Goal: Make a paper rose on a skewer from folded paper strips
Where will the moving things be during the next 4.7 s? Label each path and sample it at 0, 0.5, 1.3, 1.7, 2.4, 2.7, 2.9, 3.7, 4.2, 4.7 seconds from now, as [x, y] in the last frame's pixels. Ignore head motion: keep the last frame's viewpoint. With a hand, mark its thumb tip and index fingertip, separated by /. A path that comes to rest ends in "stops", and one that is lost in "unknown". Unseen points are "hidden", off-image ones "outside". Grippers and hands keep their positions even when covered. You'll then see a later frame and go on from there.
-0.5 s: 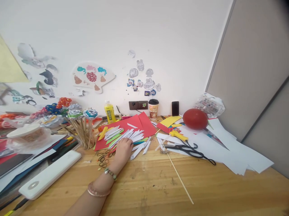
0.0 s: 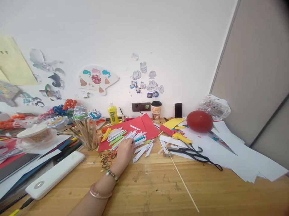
left hand: [133, 143]/[134, 144] [130, 142]/[132, 140] [132, 144]/[133, 148] [144, 144]/[144, 147] [134, 146]/[136, 146] [132, 146]/[134, 147] [132, 146]/[134, 143] [134, 146]/[136, 145] [133, 140]/[135, 139] [149, 148]/[150, 152]

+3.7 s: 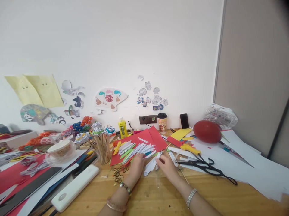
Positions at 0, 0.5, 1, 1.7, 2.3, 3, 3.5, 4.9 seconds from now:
left hand: [144, 159]/[146, 157] [144, 153]/[145, 151] [159, 160]/[161, 165] [152, 154]/[151, 159] [155, 157]/[156, 163] [158, 160]/[160, 168] [156, 157]/[158, 166] [126, 151]/[124, 155]
right hand: [156, 158]/[160, 165] [157, 154]/[157, 158] [157, 154]/[156, 155] [161, 151]/[163, 148] [164, 150]/[162, 141] [160, 151]/[156, 148] [158, 152]/[156, 151] [159, 158]/[157, 157]

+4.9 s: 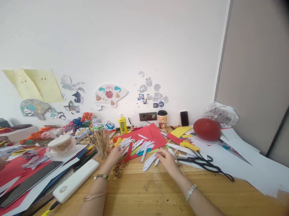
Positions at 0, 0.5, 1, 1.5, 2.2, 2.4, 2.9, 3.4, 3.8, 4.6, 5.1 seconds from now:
folded yellow paper strip: hidden hidden hidden hidden hidden hidden [150, 154] [154, 155] [154, 159] [158, 164] [160, 167]
left hand: [125, 147]/[123, 150] [116, 151]/[116, 152] [122, 152]/[122, 150] [122, 153]/[129, 149] [119, 148]/[122, 146] [124, 147]/[127, 144] [151, 160]/[152, 158] [143, 145]/[148, 150] [155, 153]/[152, 159] [161, 160]/[163, 159] [161, 159]/[163, 163]
right hand: [158, 155]/[156, 154] [158, 156]/[155, 156] [158, 157]/[154, 157] [157, 158]/[154, 157] [158, 158]/[154, 158] [158, 157]/[154, 157] [155, 158]/[153, 162] [156, 154]/[155, 158] [155, 156]/[158, 162] [159, 148]/[159, 151] [159, 150]/[158, 151]

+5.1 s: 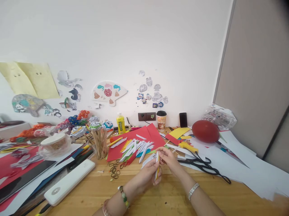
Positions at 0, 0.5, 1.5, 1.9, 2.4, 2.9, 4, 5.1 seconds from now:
stack of folded paper strips: [157, 163] [156, 163] [156, 159] [156, 157] [157, 156] [157, 155] [157, 157] [155, 155]
left hand: [160, 161]/[161, 165] [159, 160]/[159, 166] [127, 151]/[125, 153] [124, 154]/[122, 156] [122, 149]/[120, 150] [128, 143]/[129, 146] [127, 154]/[126, 155] [151, 155]/[156, 165]
right hand: [158, 151]/[156, 152] [157, 151]/[158, 153] [154, 160]/[150, 153] [153, 161]/[149, 155] [153, 164]/[147, 157] [153, 165]/[147, 159] [153, 167]/[146, 162] [160, 150]/[160, 154]

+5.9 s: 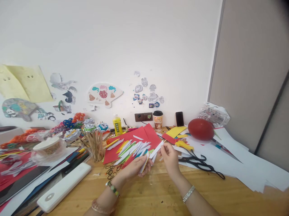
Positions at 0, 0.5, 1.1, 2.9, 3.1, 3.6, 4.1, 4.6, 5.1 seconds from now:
stack of folded paper strips: [156, 151] [145, 164] [144, 165] [152, 160] [152, 159] [151, 160] [150, 159] [150, 159] [149, 163]
left hand: [147, 155]/[153, 166] [148, 156]/[149, 166] [147, 153]/[148, 164] [121, 161]/[119, 160] [121, 157]/[120, 158] [125, 155]/[124, 153] [141, 155]/[136, 157] [150, 160]/[146, 168] [150, 157]/[145, 168]
right hand: [162, 145]/[161, 150] [151, 156]/[151, 161] [141, 183]/[146, 148] [151, 158]/[150, 148] [151, 159]/[148, 151] [151, 161]/[146, 158] [149, 157]/[146, 154] [153, 154]/[154, 160] [150, 156]/[153, 163]

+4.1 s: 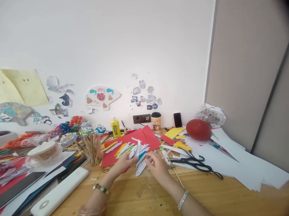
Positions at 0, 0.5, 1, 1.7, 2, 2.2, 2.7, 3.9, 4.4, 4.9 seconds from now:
folded yellow paper strip: hidden hidden hidden hidden hidden [123, 148] [123, 148] [130, 142] [150, 153] [154, 152]
left hand: [139, 157]/[135, 160] [148, 162]/[144, 170] [148, 160]/[144, 171] [129, 149]/[127, 156] [126, 158]/[123, 161] [127, 159]/[123, 161] [117, 155]/[115, 157] [126, 148]/[124, 153] [147, 162]/[145, 165] [146, 159]/[145, 164]
right hand: [147, 160]/[145, 157] [151, 156]/[153, 162] [149, 158]/[151, 165] [149, 155]/[148, 154] [150, 157]/[147, 157] [150, 157]/[148, 157] [150, 158]/[148, 158] [148, 158]/[146, 156] [150, 155]/[148, 150] [151, 153]/[152, 154]

